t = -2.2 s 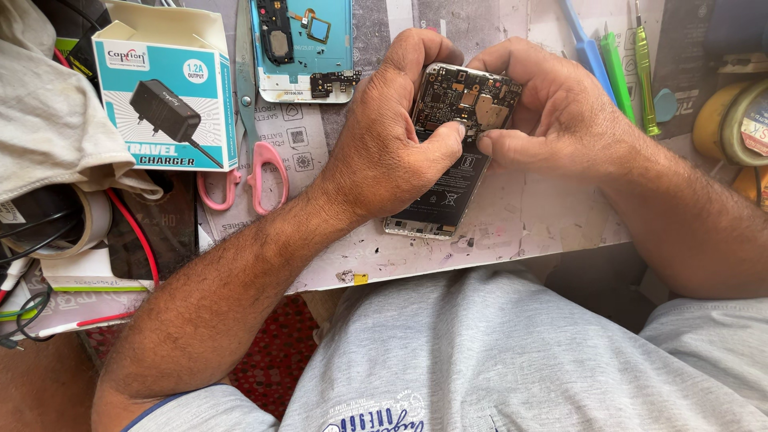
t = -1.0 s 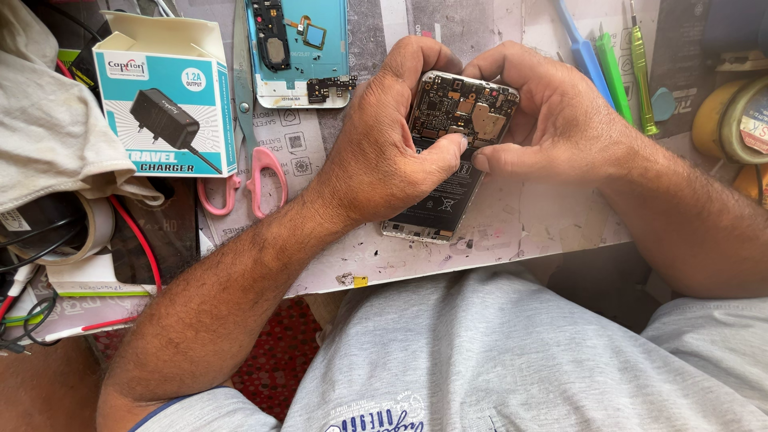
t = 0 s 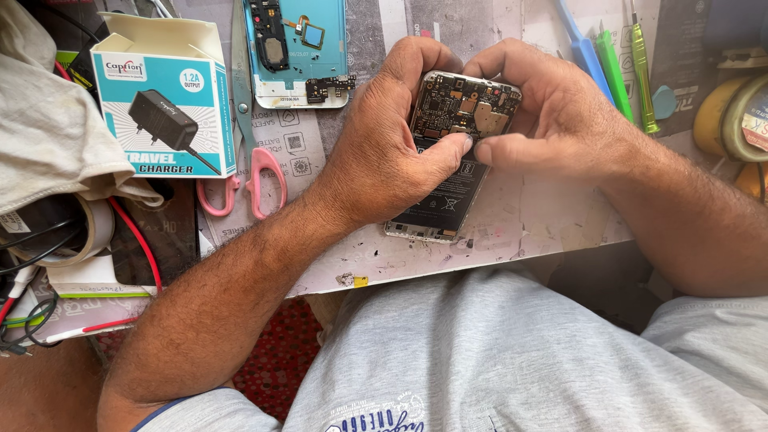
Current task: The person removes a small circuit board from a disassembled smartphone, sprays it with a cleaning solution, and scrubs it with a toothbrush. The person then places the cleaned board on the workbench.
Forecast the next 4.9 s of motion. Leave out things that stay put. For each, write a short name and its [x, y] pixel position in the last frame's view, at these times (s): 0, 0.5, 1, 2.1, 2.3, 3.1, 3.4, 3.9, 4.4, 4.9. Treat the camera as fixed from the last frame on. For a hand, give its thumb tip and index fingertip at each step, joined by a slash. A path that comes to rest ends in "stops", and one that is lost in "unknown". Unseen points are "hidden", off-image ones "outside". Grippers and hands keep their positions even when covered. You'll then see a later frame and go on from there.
opened smartphone with black battery: [448, 158] [449, 160] [448, 164] [451, 168] [451, 169] [445, 174] [445, 173] [447, 173] [450, 173] [452, 163]
left hand: [462, 140]/[452, 76] [460, 143]/[452, 80] [462, 137]/[447, 80] [461, 141]/[450, 89] [460, 141]/[449, 89] [461, 145]/[450, 89] [462, 146]/[451, 90] [458, 148]/[451, 90] [461, 161]/[456, 85] [465, 145]/[459, 60]
right hand: [485, 152]/[464, 88] [486, 141]/[467, 92] [486, 144]/[463, 95] [484, 147]/[463, 102] [485, 148]/[461, 102] [483, 151]/[459, 102] [480, 150]/[458, 103] [482, 151]/[460, 103] [483, 151]/[464, 102] [492, 139]/[475, 89]

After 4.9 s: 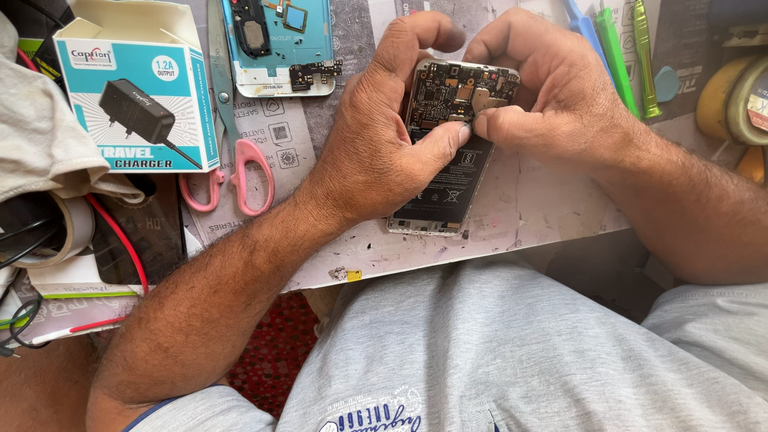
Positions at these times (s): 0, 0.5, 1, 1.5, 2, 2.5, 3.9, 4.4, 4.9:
left hand: [462, 129]/[455, 37] [474, 122]/[487, 20] [474, 130]/[481, 39] [457, 129]/[465, 48] [459, 118]/[449, 37] [461, 124]/[449, 59] [452, 120]/[449, 69] stops
right hand: [490, 123]/[471, 70] [493, 102]/[482, 48] [496, 106]/[476, 54] [488, 115]/[473, 62] [487, 123]/[472, 67] [490, 129]/[468, 69] [483, 129]/[469, 77] [491, 132]/[461, 81] [487, 134]/[459, 81]

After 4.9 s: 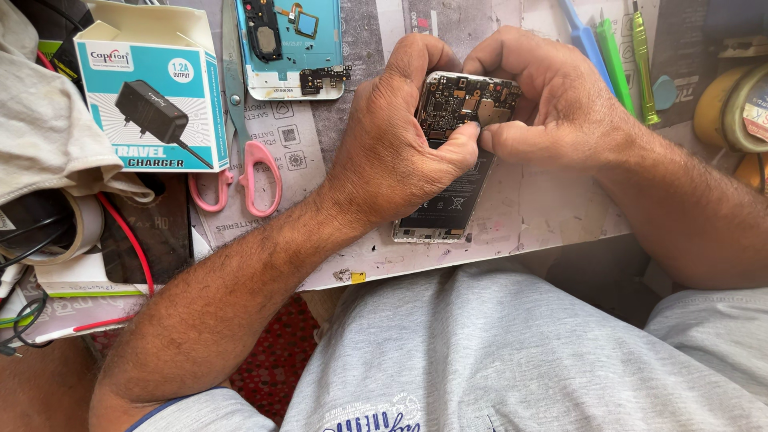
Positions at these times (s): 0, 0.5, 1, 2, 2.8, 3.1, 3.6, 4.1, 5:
left hand: [472, 128]/[452, 72] [455, 123]/[455, 78] [468, 131]/[455, 77] [456, 125]/[449, 85] [462, 126]/[458, 83] [461, 126]/[460, 83] [456, 125]/[448, 80] [474, 130]/[453, 74] [459, 133]/[448, 83]
right hand: [492, 137]/[465, 83] [492, 138]/[473, 86] [495, 141]/[467, 91] [492, 139]/[469, 96] [495, 141]/[477, 102] [494, 141]/[478, 103] [500, 141]/[472, 91] [497, 150]/[466, 93] [478, 147]/[466, 94]

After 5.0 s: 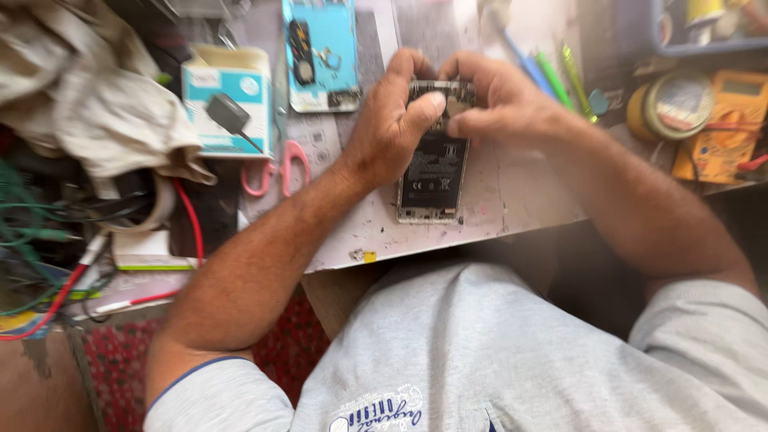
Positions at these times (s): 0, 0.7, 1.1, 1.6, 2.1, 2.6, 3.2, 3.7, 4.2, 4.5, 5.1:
opened smartphone with black battery: [436, 152] [436, 156] [438, 154] [435, 152] [433, 153] [431, 156] [432, 158] [424, 171] stops
left hand: [434, 103]/[426, 81] [437, 99]/[432, 84] [440, 96]/[436, 81] [433, 93]/[431, 77] [431, 91]/[433, 73] [430, 93]/[433, 71] [431, 93]/[435, 71] [417, 80]/[420, 67] [422, 95]/[420, 71] [419, 91]/[415, 87] unknown
right hand: [452, 126]/[441, 93] [450, 126]/[440, 98] [449, 118]/[443, 94] [450, 121]/[442, 85] [455, 120]/[442, 86] [457, 122]/[441, 87] [457, 115]/[440, 88] [463, 104]/[442, 87] [458, 102]/[452, 99] [459, 98]/[455, 95] unknown

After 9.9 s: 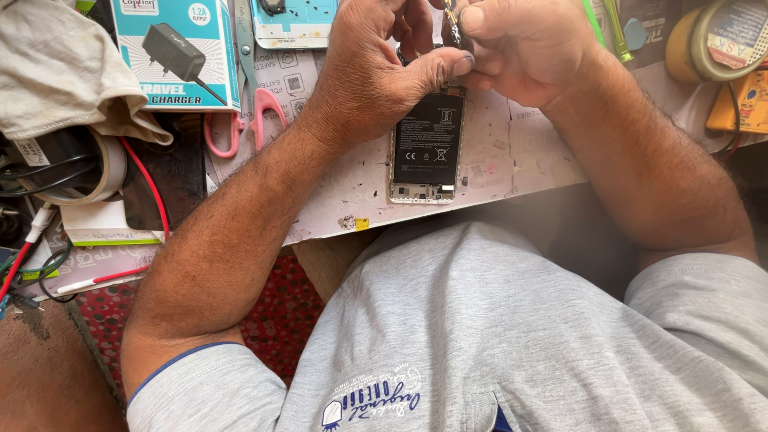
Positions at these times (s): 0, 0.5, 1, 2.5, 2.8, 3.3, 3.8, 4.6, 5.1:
left hand: [468, 59]/[449, 21] [471, 60]/[451, 24] [468, 66]/[448, 22] [474, 74]/[446, 26] [474, 78]/[451, 21] [468, 83]/[450, 19] stops
right hand: [479, 19]/[468, 34] [485, 20]/[471, 37] [483, 21]/[489, 49] [481, 27]/[477, 54] [480, 29]/[477, 53] [480, 33]/[476, 54] [480, 35]/[471, 49] stops

